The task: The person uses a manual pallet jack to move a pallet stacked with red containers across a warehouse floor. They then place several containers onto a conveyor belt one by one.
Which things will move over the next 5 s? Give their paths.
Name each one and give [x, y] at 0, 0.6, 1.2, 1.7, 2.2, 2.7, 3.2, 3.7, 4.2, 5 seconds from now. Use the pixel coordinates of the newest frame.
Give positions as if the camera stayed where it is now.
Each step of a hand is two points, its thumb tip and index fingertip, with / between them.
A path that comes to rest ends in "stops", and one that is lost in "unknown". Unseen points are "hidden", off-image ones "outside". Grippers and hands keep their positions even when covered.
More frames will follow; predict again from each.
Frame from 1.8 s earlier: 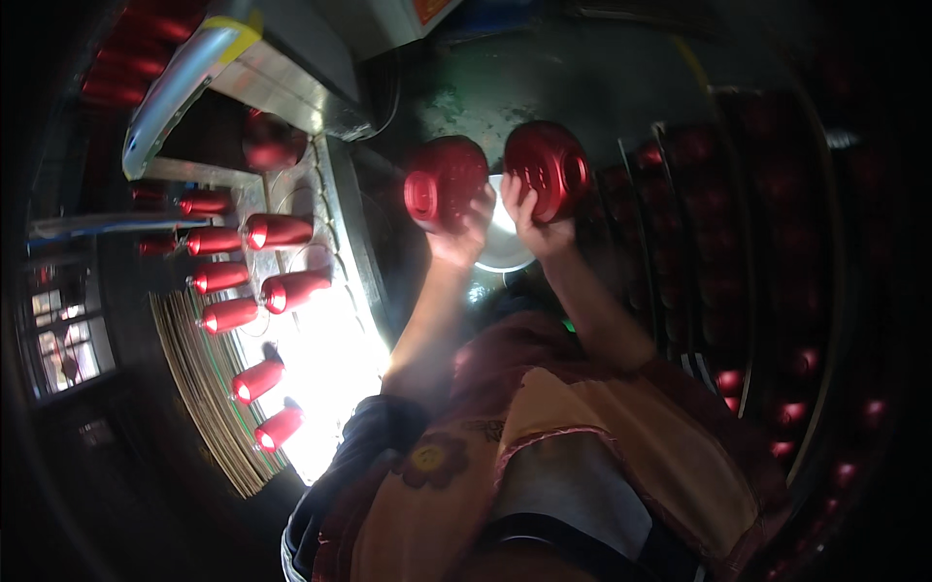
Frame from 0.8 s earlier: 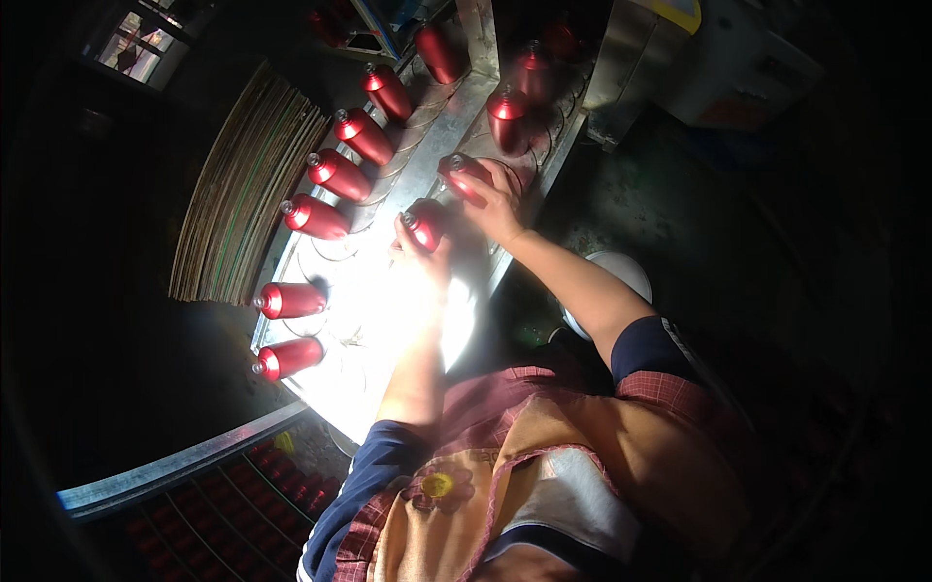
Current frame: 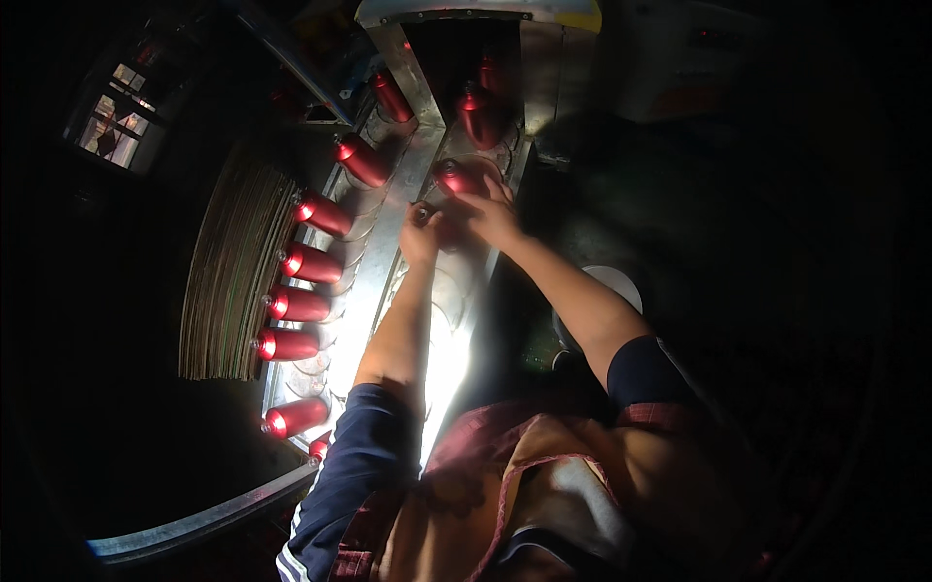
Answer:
round flat red bottle: [431, 221] [519, 166] [519, 166] [519, 166] [519, 166] hidden hidden hidden hidden hidden
round flat red bottle: [457, 180] [550, 132] [550, 132] [550, 132] hidden hidden hidden hidden hidden hidden
round flat red bottle: hidden [846, 491] hidden [791, 374] [631, 237] [600, 240] [596, 257] [508, 376] [294, 383] [295, 368]
round flat red bottle: hidden hidden [812, 541] [783, 520] [701, 288] [676, 266] [668, 273] [607, 259] [433, 261] hidden
left hand: [440, 214]/[426, 208] [689, 242]/[702, 226] unknown
right hand: [475, 221]/[458, 192] [799, 517]/[822, 511] unknown

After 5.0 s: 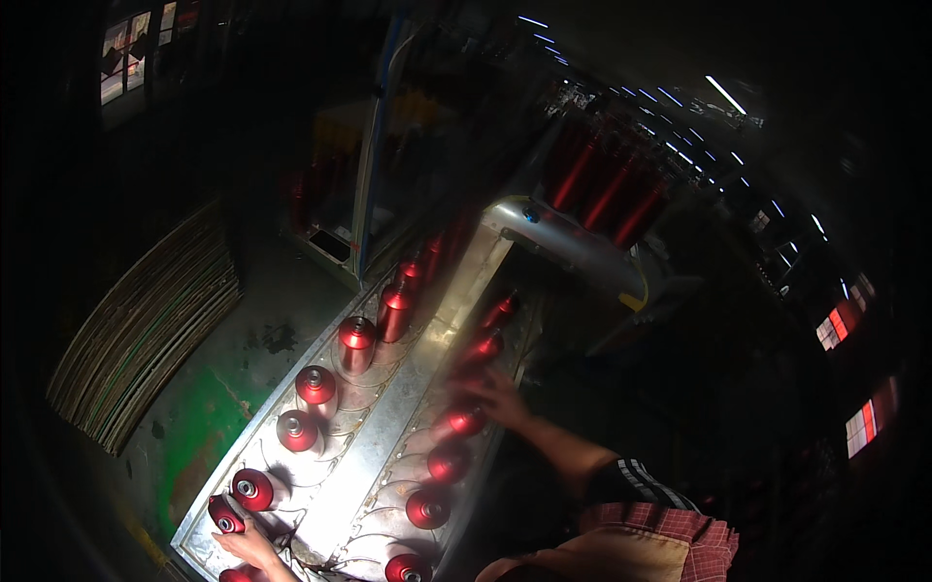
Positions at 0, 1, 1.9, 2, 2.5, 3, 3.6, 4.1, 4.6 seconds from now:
round flat red bottle: [226, 515] [399, 525] hidden hidden hidden hidden hidden [475, 420] [475, 420]
round flat red bottle: hidden hidden hidden hidden hidden hidden [733, 565] [600, 464] [567, 449]
round flat red bottle: hidden hidden hidden hidden hidden hidden hidden [680, 510] [637, 467]
left hand: [243, 521]/[209, 531] [422, 542]/[397, 510] [733, 549]/[738, 544] [748, 566]/[755, 560] unknown
right hand: [482, 401]/[468, 386] [585, 499]/[582, 487] unknown

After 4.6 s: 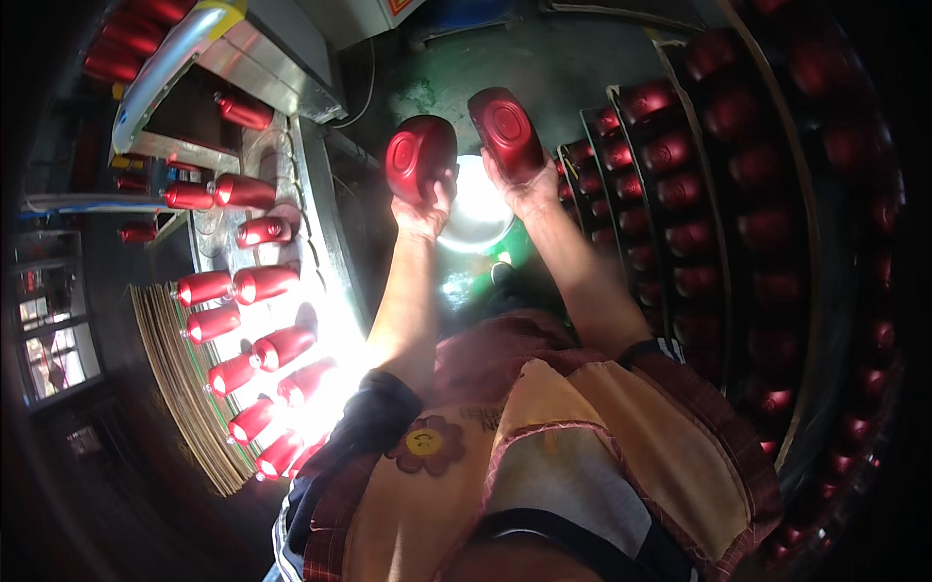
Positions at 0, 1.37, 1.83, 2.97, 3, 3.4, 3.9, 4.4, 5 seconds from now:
round flat red bottle: [421, 160] [234, 325] [275, 401] stops
round flat red bottle: [505, 135] [417, 198] [182, 208] [214, 272] stops
round flat red bottle: [808, 484] [808, 484] [808, 484] [808, 484] [808, 484] [808, 484] [808, 484] [808, 484] [842, 430]
round flat red bottle: [793, 470] [793, 470] [793, 470] [793, 470] [793, 470] [793, 470] [793, 470] [793, 470] [806, 443]
left hand: [398, 172]/[433, 155] [234, 317]/[210, 321] [237, 361]/[215, 362] [317, 364]/[296, 330] [314, 357]/[294, 324] [294, 282]/[281, 259] [267, 191]/[270, 181] [693, 251]/[715, 246] [826, 455]/[847, 450]
right hand: [534, 143]/[502, 136] [437, 177]/[440, 135] [197, 203]/[178, 172] [220, 207]/[212, 189] [229, 191]/[223, 173] [396, 115]/[394, 100] [479, 215]/[480, 199] [801, 506]/[818, 509] [813, 473]/[834, 472]

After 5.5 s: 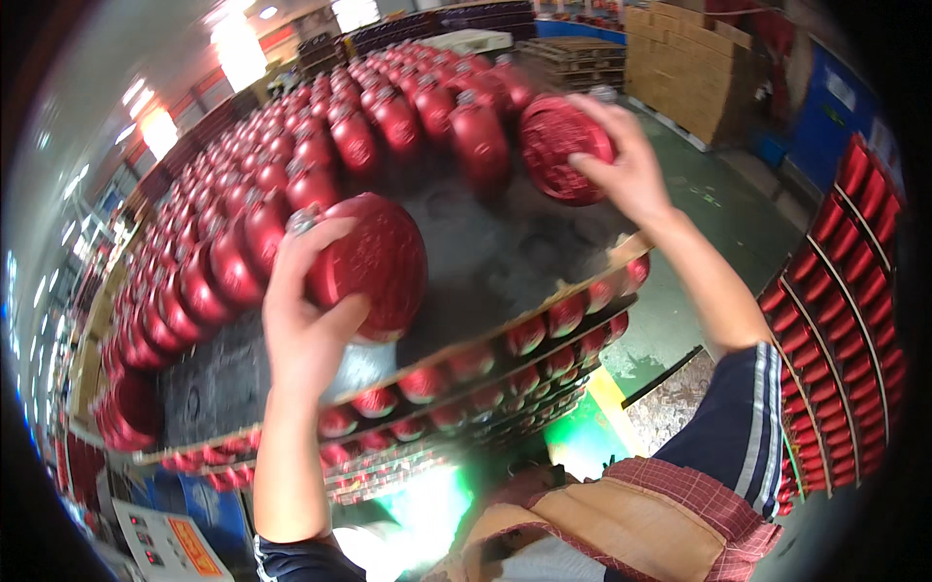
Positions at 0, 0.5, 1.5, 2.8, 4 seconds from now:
round flat red bottle: [364, 269] outside outside outside hidden
round flat red bottle: [565, 148] [326, 531] [261, 567] hidden hidden
left hand: [349, 309]/[343, 238] outside outside unknown
right hand: [577, 162]/[575, 102] [360, 539]/[314, 463] [273, 545]/[273, 568] unknown

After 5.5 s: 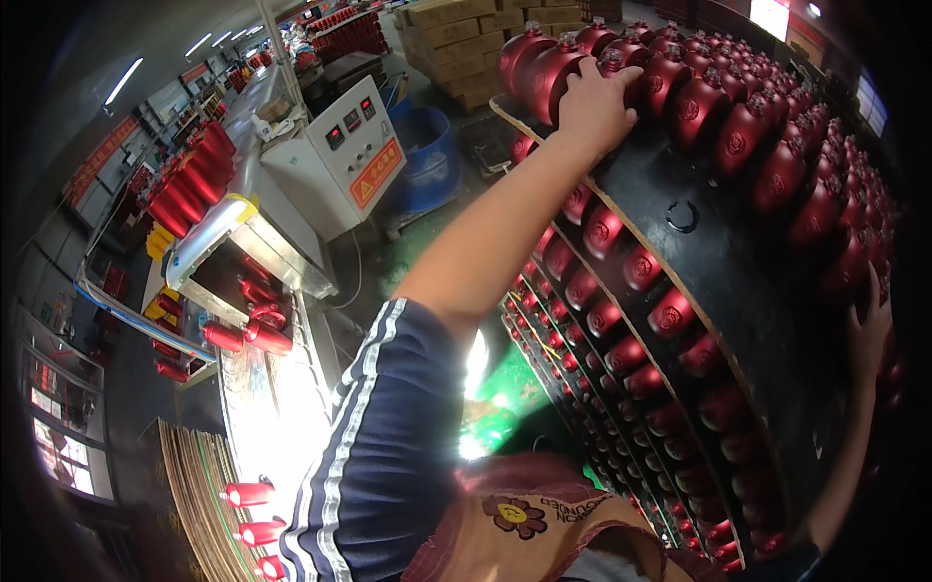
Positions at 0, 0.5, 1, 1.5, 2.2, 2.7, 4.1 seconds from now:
round flat red bottle: [561, 84] [555, 116] [408, 274] [390, 311] [374, 314] [387, 387] [362, 506]
round flat red bottle: [865, 284] [880, 320] [613, 330] [451, 292] [454, 281] [437, 280] [243, 436]
left hand: [627, 116]/[634, 72] [574, 148]/[566, 92] [380, 280]/[398, 265] [379, 317]/[404, 302] [359, 319]/[384, 304] [358, 395]/[373, 379] [325, 465]/[302, 449]
right hand: [864, 302]/[876, 260] [877, 349]/[895, 311] [676, 339]/[653, 308] [455, 284]/[427, 282] [464, 270]/[438, 275] [445, 270]/[422, 282] [270, 439]/[252, 444]

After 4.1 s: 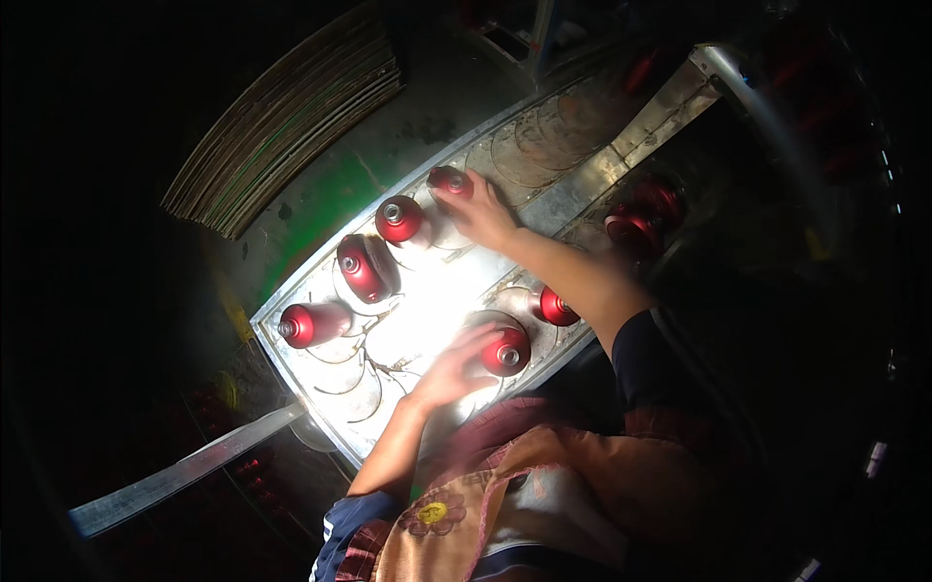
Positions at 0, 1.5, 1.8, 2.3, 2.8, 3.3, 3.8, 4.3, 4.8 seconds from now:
round flat red bottle: [450, 185] hidden hidden hidden hidden hidden [462, 455] stops
round flat red bottle: hidden outside outside outside [678, 373] [668, 354] [652, 387] [414, 442] [456, 367]
round flat red bottle: hidden outside outside outside [712, 478] [691, 393] [705, 404] [644, 194] [662, 172]
right hand: [458, 219]/[438, 195] outside outside unknown

